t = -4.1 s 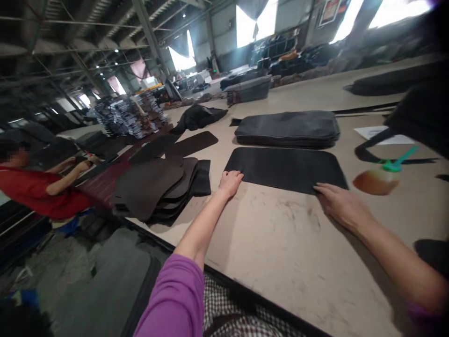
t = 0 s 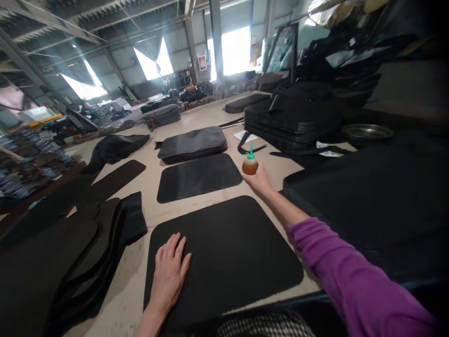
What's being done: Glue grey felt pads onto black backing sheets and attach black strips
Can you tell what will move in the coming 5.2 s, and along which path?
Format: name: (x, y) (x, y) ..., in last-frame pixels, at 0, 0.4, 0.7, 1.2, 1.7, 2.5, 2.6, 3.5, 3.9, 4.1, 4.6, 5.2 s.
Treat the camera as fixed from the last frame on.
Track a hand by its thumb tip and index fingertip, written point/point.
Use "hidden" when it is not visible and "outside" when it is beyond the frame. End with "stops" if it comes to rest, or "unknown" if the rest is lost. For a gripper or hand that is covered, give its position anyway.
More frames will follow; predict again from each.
glue bottle with green nozzle: hidden (249, 167) (244, 169) (182, 257) outside (109, 321) (110, 320) (139, 234) (177, 212) (214, 202) (273, 195) (316, 233)
left hand: (186, 255)/(186, 239) (188, 256)/(185, 239) (186, 257)/(185, 241) (203, 279)/(197, 253) (209, 283)/(203, 259) (205, 284)/(201, 263) (210, 288)/(202, 265) (207, 288)/(200, 259) (210, 287)/(202, 259) (210, 286)/(204, 259) stops

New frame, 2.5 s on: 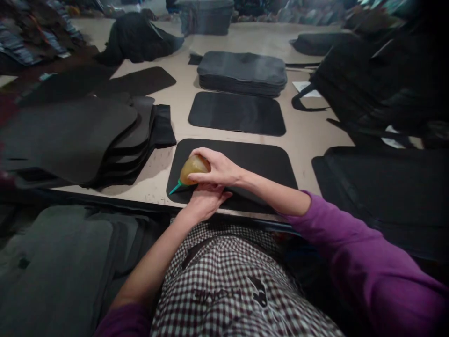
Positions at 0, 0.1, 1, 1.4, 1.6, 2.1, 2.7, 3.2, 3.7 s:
glue bottle with green nozzle: (193, 170) (197, 171) (207, 133) (243, 127) (280, 131) (338, 145) (367, 177) (341, 202) (256, 190)
left hand: (232, 193)/(228, 181) (234, 197)/(228, 183) (236, 195)/(231, 177) (237, 196)/(233, 178) (236, 196)/(234, 178) (234, 195)/(235, 179) (235, 196)/(235, 179) (233, 193)/(233, 180) (190, 170)/(196, 162)
right hand: (192, 178)/(193, 161) (193, 178)/(194, 161) (201, 134)/(209, 124) (238, 127)/(246, 118) (276, 130)/(283, 124) (335, 143)/(345, 137) (368, 172)/(362, 169) (347, 200)/(336, 193) (257, 188)/(255, 179)

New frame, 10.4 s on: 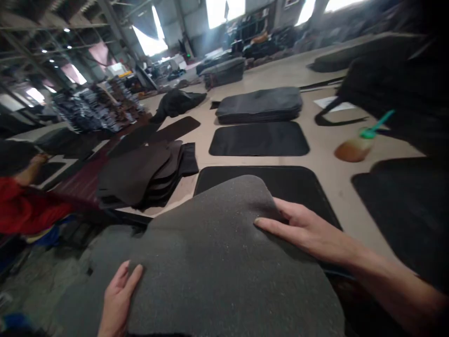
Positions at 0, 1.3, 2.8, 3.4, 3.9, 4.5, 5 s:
grey felt pad: (228, 262) (264, 200) (250, 190) (255, 199) (249, 197) (248, 199) (262, 198)
left hand: (144, 263)/(138, 258) (203, 197)/(197, 197) (190, 169)/(194, 163) (206, 190)/(203, 175) (207, 187)/(203, 171) (209, 188)/(205, 173) (209, 189)/(207, 174)
right hand: (261, 223)/(244, 205) (323, 184)/(322, 179) unknown

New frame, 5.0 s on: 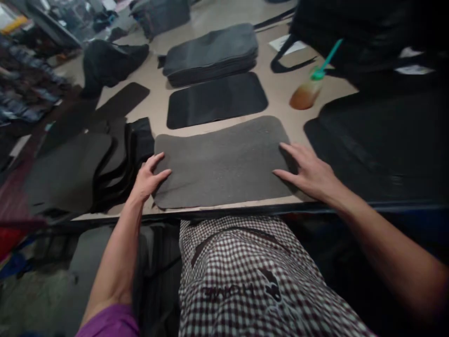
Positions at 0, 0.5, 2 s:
grey felt pad: (224, 167) (221, 170) (214, 172)
left hand: (169, 172)/(164, 154) (171, 177)/(163, 157) (175, 160)/(171, 146)
right hand: (274, 171)/(278, 144) (272, 173)/(263, 155) (281, 173)/(261, 164)

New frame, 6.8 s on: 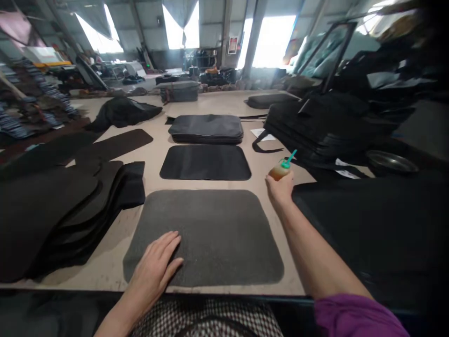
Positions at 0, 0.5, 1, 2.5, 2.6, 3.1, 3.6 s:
glue bottle with green nozzle: hidden (258, 192) (194, 221) (159, 219) (160, 216) (169, 189) (192, 182)
left hand: (179, 259)/(183, 238) (179, 257)/(183, 237) (199, 271)/(198, 234) (196, 265)/(189, 228) (196, 265)/(187, 226) (195, 264)/(190, 228) (195, 255)/(186, 223)

